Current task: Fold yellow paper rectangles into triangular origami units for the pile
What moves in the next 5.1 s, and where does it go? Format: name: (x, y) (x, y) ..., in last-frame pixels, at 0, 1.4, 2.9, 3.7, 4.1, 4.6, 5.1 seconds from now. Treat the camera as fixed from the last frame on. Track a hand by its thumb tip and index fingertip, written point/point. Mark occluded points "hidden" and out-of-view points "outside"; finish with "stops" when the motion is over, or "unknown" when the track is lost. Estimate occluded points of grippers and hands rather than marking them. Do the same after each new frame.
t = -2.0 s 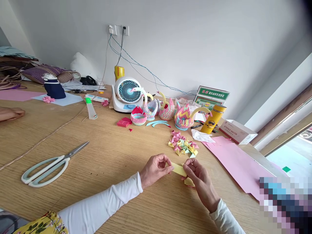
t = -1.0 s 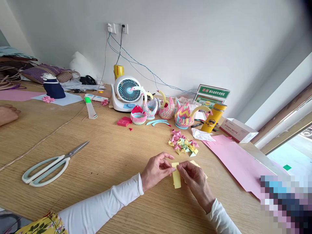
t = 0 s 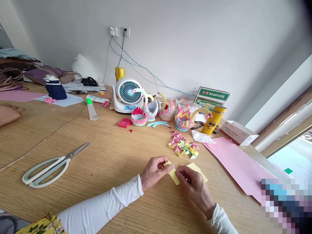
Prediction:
small yellow origami paper: (173, 173) (178, 173) (177, 167) (179, 173) stops
left hand: (175, 168)/(172, 171) (178, 170)/(177, 177) (176, 166)/(173, 172) (180, 167)/(178, 173) (180, 167)/(179, 172) (180, 175)/(179, 166) (178, 173)/(176, 162)
right hand: (175, 174)/(176, 178) (176, 168)/(175, 174) (181, 168)/(180, 170) (181, 168)/(179, 170) (182, 171)/(179, 172) (182, 168)/(178, 173) (184, 169)/(180, 173)

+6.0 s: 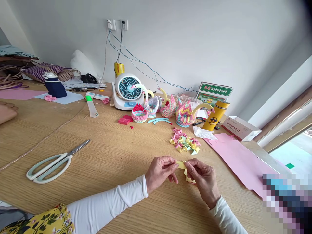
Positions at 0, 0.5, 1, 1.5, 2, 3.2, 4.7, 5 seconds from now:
small yellow origami paper: (181, 164) (181, 167) (181, 169) (181, 168) (180, 171) (175, 161) (177, 157) (180, 159)
left hand: (181, 164)/(180, 167) (182, 165)/(177, 170) (179, 161)/(179, 170) (178, 161)/(180, 171) (180, 165)/(182, 167) (176, 160)/(175, 166) (180, 164)/(175, 165) (179, 163)/(177, 164)
right hand: (186, 164)/(185, 169) (185, 165)/(183, 169) (184, 164)/(181, 170) (186, 162)/(181, 169) (183, 163)/(180, 165) (185, 170)/(177, 167) (181, 164)/(181, 170) (181, 165)/(182, 167)

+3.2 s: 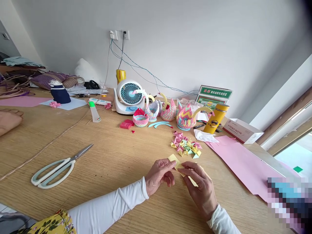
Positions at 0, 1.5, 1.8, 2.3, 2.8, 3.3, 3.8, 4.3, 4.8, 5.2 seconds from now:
small yellow origami paper: (176, 164) (179, 161) (181, 162) (181, 169) (180, 173) (179, 174) (181, 174) (182, 174) (181, 172) (180, 167)
left hand: (177, 164)/(176, 170) (181, 167)/(177, 169) (180, 166)/(179, 167) (181, 168)/(178, 172) (181, 168)/(178, 172) (181, 169)/(179, 173) (182, 171)/(180, 172) (182, 172)/(179, 171) (181, 170)/(181, 169) (179, 165)/(176, 164)
right hand: (187, 174)/(178, 171) (182, 167)/(183, 174) (182, 169)/(184, 171) (184, 169)/(181, 163) (185, 173)/(181, 172) (184, 171)/(180, 170) (185, 167)/(181, 172) (185, 170)/(183, 171) (183, 171)/(181, 174) (180, 172)/(180, 172)

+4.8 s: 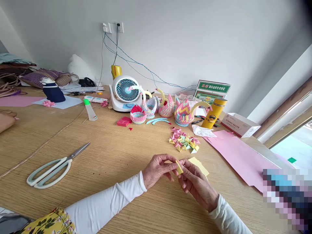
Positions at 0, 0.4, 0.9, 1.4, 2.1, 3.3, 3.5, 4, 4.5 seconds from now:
small yellow origami paper: (179, 168) (178, 163) (180, 161) (179, 163) (177, 160) (177, 162) (177, 160) (175, 158) (176, 166)
left hand: (178, 165)/(179, 164) (176, 161)/(174, 159) (179, 166)/(179, 164) (181, 168)/(178, 166) (178, 163)/(175, 163) (180, 167)/(184, 165) (176, 160)/(182, 161) (173, 158)/(172, 153) (177, 166)/(177, 166)

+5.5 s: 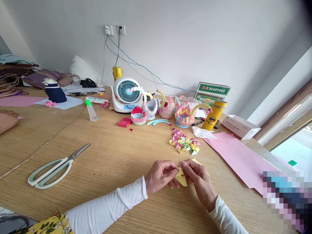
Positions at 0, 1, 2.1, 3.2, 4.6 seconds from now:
small yellow origami paper: (181, 177) (179, 177) (178, 172) (178, 165) (177, 163)
left hand: (182, 170)/(181, 174) (181, 169)/(180, 173) (180, 167)/(178, 170) (176, 160)/(176, 164) (179, 164)/(177, 163)
right hand: (183, 163)/(181, 171) (180, 168)/(179, 172) (181, 168)/(176, 169) (182, 165)/(182, 158) (181, 166)/(181, 160)

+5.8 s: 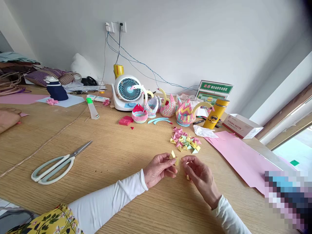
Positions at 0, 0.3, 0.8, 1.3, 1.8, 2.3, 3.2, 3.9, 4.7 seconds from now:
small yellow origami paper: (174, 158) (176, 162) (179, 163) (179, 162) (177, 162) (176, 160) (180, 164) (178, 163) (177, 167)
left hand: (178, 161)/(176, 161) (179, 166)/(177, 160) (179, 166)/(176, 163) (180, 166)/(177, 164) (181, 168)/(178, 165) (182, 166)/(174, 158) (179, 164)/(181, 164) (181, 163)/(176, 163) (181, 165)/(177, 164)
right hand: (183, 164)/(181, 163) (181, 170)/(178, 169) (182, 171)/(177, 170) (181, 168)/(180, 171) (181, 166)/(183, 166) (181, 163)/(181, 167) (184, 164)/(184, 169) (181, 164)/(178, 163) (181, 164)/(180, 163)

